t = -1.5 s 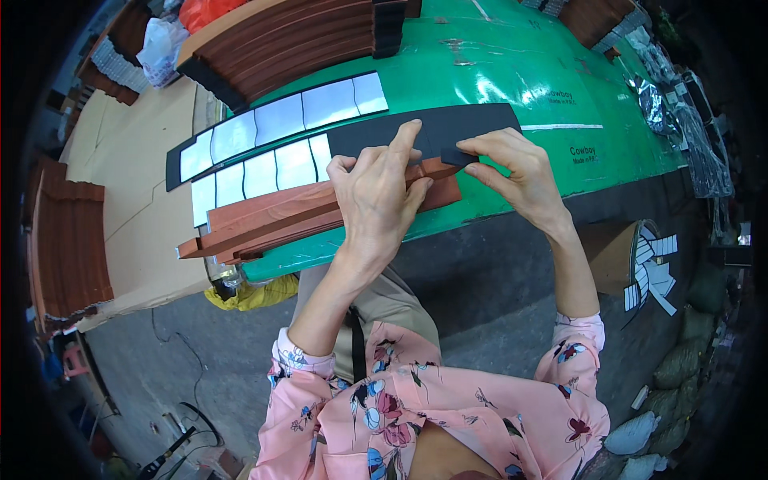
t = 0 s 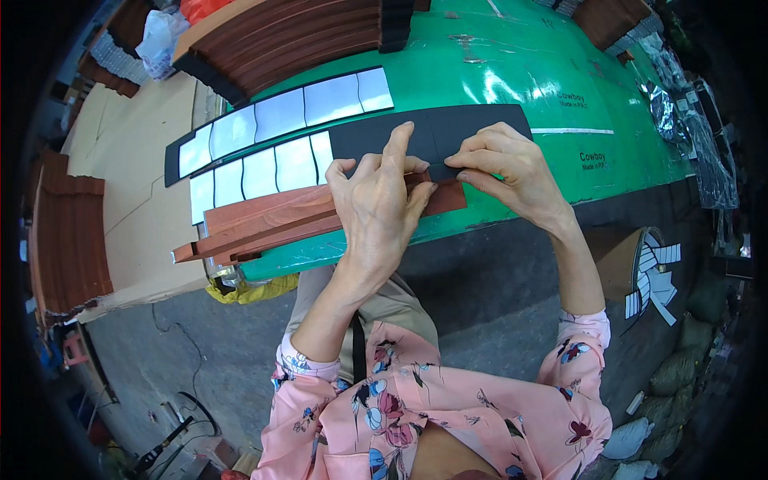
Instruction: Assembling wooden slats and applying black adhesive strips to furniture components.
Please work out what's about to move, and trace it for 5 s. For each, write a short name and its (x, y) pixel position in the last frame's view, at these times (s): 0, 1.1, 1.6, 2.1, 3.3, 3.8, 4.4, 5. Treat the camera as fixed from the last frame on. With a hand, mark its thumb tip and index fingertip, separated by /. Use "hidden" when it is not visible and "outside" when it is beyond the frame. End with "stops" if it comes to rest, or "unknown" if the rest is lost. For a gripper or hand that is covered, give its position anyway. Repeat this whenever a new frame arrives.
reddish-brown notched wooden slat: (319, 211) (322, 207) (297, 216) (286, 219) (287, 225) (287, 223) stops
small black adhesive pad: (443, 172) (459, 171) stops
small black adhesive pad: hidden hidden hidden hidden (363, 171) (353, 171) (347, 163) (288, 147)
left hand: (424, 185)/(414, 126) (433, 190)/(446, 168) (277, 258)/(267, 237) (244, 292)/(243, 288) (250, 286)/(249, 280) (245, 275)/(244, 270) (244, 303)/(243, 300) (224, 295)/(213, 287)
right hand: (467, 180)/(456, 161) (485, 186)/(466, 164) (394, 122)/(391, 115) (363, 180)/(351, 178) (369, 181)/(365, 169) (365, 180)/(357, 167) (360, 169)/(343, 159) (299, 151)/(295, 141)

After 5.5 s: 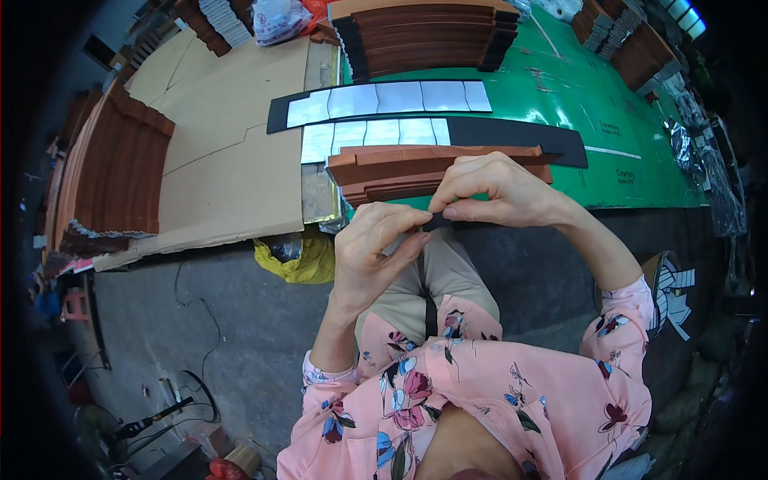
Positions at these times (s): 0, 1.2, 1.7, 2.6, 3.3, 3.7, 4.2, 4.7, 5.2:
reddish-brown notched wooden slat: (439, 162) (466, 160) (462, 157) (459, 155) (460, 156) (454, 157) (447, 163) (453, 154) (442, 132)
small black adhesive pad: (552, 157) (556, 151) (557, 153) (558, 153) (557, 152) (559, 155) (545, 153) (563, 162) (569, 158)
small black adhesive pad: (437, 220) (369, 162) (353, 161) (352, 163) (347, 161) (349, 165) (344, 161) (333, 193) (327, 187)
left hand: (421, 237)/(421, 214) (338, 185)/(322, 158) (350, 175)/(343, 158) (350, 176)/(344, 160) (346, 174)/(338, 154) (341, 171)/(338, 163) (334, 158)/(332, 157) (325, 197)/(316, 174) (331, 191)/(300, 156)
right hand: (449, 219)/(434, 206) (385, 173)/(377, 154) (370, 168)/(357, 150) (367, 168)/(355, 152) (377, 171)/(365, 153) (375, 173)/(360, 160) (552, 119)/(553, 102) (578, 152)/(567, 149) (587, 145)/(579, 135)

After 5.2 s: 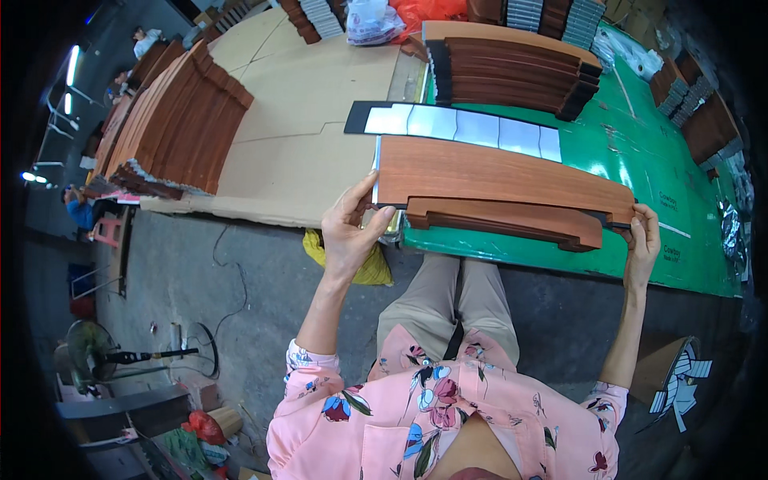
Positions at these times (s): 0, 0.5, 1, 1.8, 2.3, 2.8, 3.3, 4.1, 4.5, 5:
reddish-brown notched wooden slat: (506, 180) (518, 55) (512, 36) (507, 47) (504, 54) stops
small black adhesive pad: (619, 226) (621, 105) (590, 70) hidden hidden hidden hidden hidden hidden hidden
small black adhesive pad: (390, 206) (403, 74) (426, 47) hidden hidden hidden hidden hidden hidden hidden
small black adhesive pad: hidden hidden hidden hidden hidden hidden hidden (517, 198) (524, 189) (581, 187)
left hand: (393, 213)/(371, 172) (408, 77)/(389, 53) (421, 47)/(410, 32) (419, 53)/(425, 36) (395, 222)/(395, 201) (403, 211)/(401, 195) (413, 204)/(407, 190) (375, 203)/(382, 190) (368, 205)/(376, 196) (389, 223)/(391, 208)
right hand: (638, 218)/(632, 206) (639, 111)/(635, 99) (604, 70)/(604, 65) (609, 78)/(612, 70) (598, 248)/(603, 223) (607, 233)/(606, 226) (616, 222)/(613, 215) (524, 204)/(523, 196) (531, 192)/(531, 192) (582, 195)/(575, 182)

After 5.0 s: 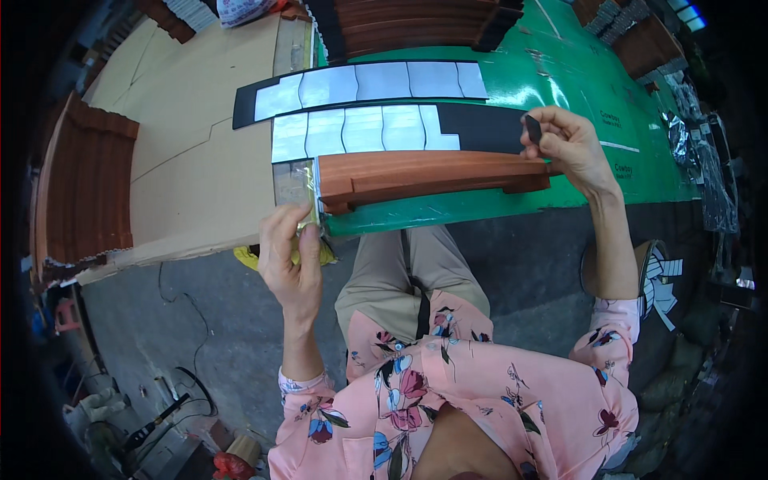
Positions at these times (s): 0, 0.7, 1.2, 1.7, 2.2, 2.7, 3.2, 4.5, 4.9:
reddish-brown notched wooden slat: (439, 175) (472, 175) (463, 172) (458, 172) (460, 174) (467, 171) (470, 173) (455, 182) (434, 181)
small black adhesive pad: (533, 128) (369, 175) (360, 179) (360, 182) (362, 181) (369, 177) (335, 175) (322, 189) (323, 179)
left hand: (307, 225)/(303, 206) (337, 198)/(327, 175) (345, 195)/(337, 178) (347, 198)/(339, 179) (348, 198)/(340, 179) (345, 196)/(341, 178) (328, 200)/(341, 176) (526, 203)/(538, 180) (504, 237)/(517, 210)
right hand: (536, 138)/(523, 123) (369, 193)/(362, 172) (360, 192)/(354, 172) (362, 192)/(353, 172) (364, 193)/(355, 172) (371, 190)/(358, 175) (400, 203)/(398, 171) (472, 121)/(469, 118) (451, 87)/(450, 86)

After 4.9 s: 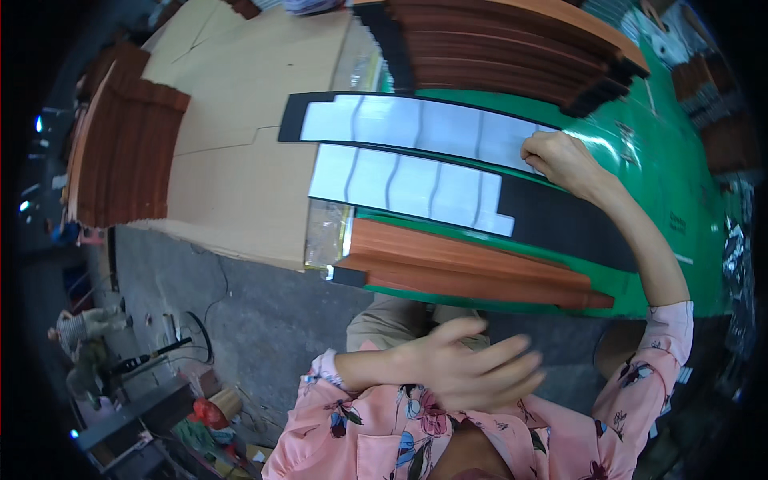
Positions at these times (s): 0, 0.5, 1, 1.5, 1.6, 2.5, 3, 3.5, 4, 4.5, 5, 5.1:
reddish-brown notched wooden slat: (474, 271) (474, 271) (474, 271) (474, 271) (474, 271) (472, 256) (471, 257) (469, 256) (469, 257) (477, 253) (473, 235) (465, 234)
small black adhesive pad: (349, 276) (349, 276) (349, 276) (349, 276) (349, 276) (363, 272) (367, 275) (365, 274) (365, 274) (378, 269) (353, 233) (348, 235)
small black adhesive pad: hidden hidden hidden (412, 67) (523, 104) (602, 294) (594, 294) (593, 293) (591, 294) (606, 289) stops
left hand: (508, 376)/(529, 366) (326, 146)/(322, 130) (341, 145)/(336, 133) (305, 139)/(305, 124) (279, 145)/(277, 128) (581, 298)/(587, 284) (580, 298)/(585, 284) (581, 299)/(585, 285) (580, 298)/(587, 284) (589, 293)/(597, 281) (590, 302)/(602, 293) (587, 301)/(597, 291)
right hand: (531, 158)/(530, 156) (352, 104)/(351, 98) (347, 96)/(349, 91) (419, 61)/(427, 71) (528, 97)/(523, 101) (608, 303)/(616, 290) (602, 303)/(608, 291) (602, 302)/(608, 290) (598, 303)/(605, 290) (611, 298)/(617, 282) (608, 294)/(614, 282) (608, 290)/(614, 278)

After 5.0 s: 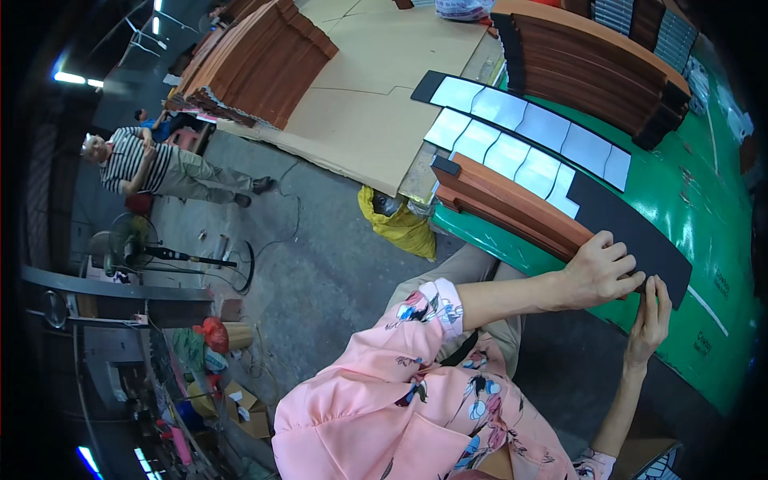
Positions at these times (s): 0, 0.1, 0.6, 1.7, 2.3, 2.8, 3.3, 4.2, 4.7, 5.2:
reddish-brown notched wooden slat: (538, 218) (532, 215) (556, 217) (563, 220) (584, 104) (606, 43) (597, 48) (594, 44) (646, 59) (646, 59)
small black adhesive pad: (446, 166) (442, 166) (476, 166) (470, 169) (443, 75) (504, 20) (501, 23) (501, 25) hidden hidden
small black adhesive pad: (642, 286) (640, 280) hidden (638, 281) (679, 170) (679, 85) (678, 91) (677, 89) (669, 81) (669, 81)
left hand: (628, 283)/(639, 272) (625, 281)/(635, 269) (645, 283)/(644, 277) (445, 160)/(446, 160) (435, 72)/(431, 53) (496, 14)/outside (494, 21)/(486, 7) (495, 20)/(484, 9) (449, 54)/(439, 29) (425, 111)/(426, 98)
right hand: (645, 296)/(652, 279) (646, 290)/(652, 273) (660, 285)/(662, 273) (656, 280)/(648, 280) (700, 185)/(703, 173) (695, 96)/(699, 92) (689, 96)/(692, 91) (686, 102)/(691, 89) (704, 114)/(712, 101) (470, 97)/(468, 98)

